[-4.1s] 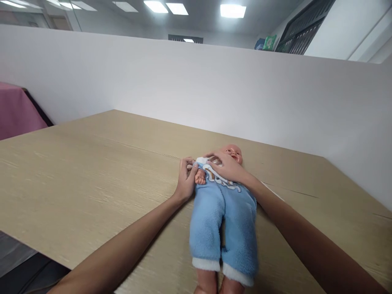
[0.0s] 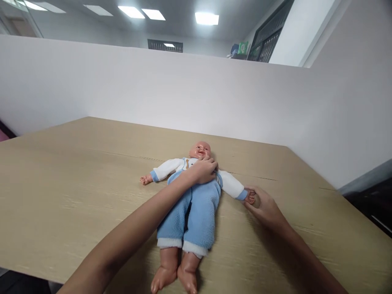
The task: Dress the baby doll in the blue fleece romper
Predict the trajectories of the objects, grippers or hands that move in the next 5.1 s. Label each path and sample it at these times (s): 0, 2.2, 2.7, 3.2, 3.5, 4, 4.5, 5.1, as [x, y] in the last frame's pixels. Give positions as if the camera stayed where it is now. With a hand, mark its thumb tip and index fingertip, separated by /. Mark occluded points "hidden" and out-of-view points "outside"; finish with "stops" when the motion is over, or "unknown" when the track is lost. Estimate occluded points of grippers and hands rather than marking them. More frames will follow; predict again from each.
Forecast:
left hand: [215, 174]/[217, 171] [208, 161]/[207, 160] [210, 165]/[210, 163] [208, 161]/[207, 159] [188, 165]/[189, 163] [172, 172]/[174, 178] [171, 175]/[174, 177] [174, 170]/[174, 172]

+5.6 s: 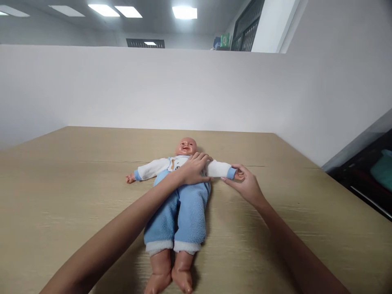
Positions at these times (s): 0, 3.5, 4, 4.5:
baby doll in white top: [183, 183] hidden [170, 169] [175, 172]
blue fleece romper: [180, 199] hidden [163, 186] [171, 190]
right hand: [224, 178]/[229, 168] [183, 167]/[184, 164] [194, 172]/[195, 165] [186, 160]/[189, 157]

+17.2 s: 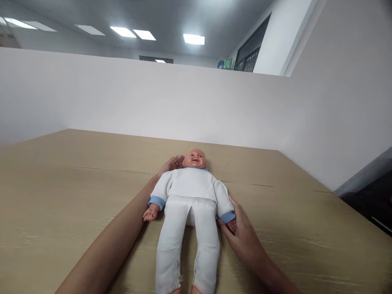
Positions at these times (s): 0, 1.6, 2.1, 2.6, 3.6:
baby doll in white top: [191, 196] [189, 186] stops
blue fleece romper: hidden outside outside hidden [209, 225]
left hand: [179, 156]/[185, 157] outside unknown

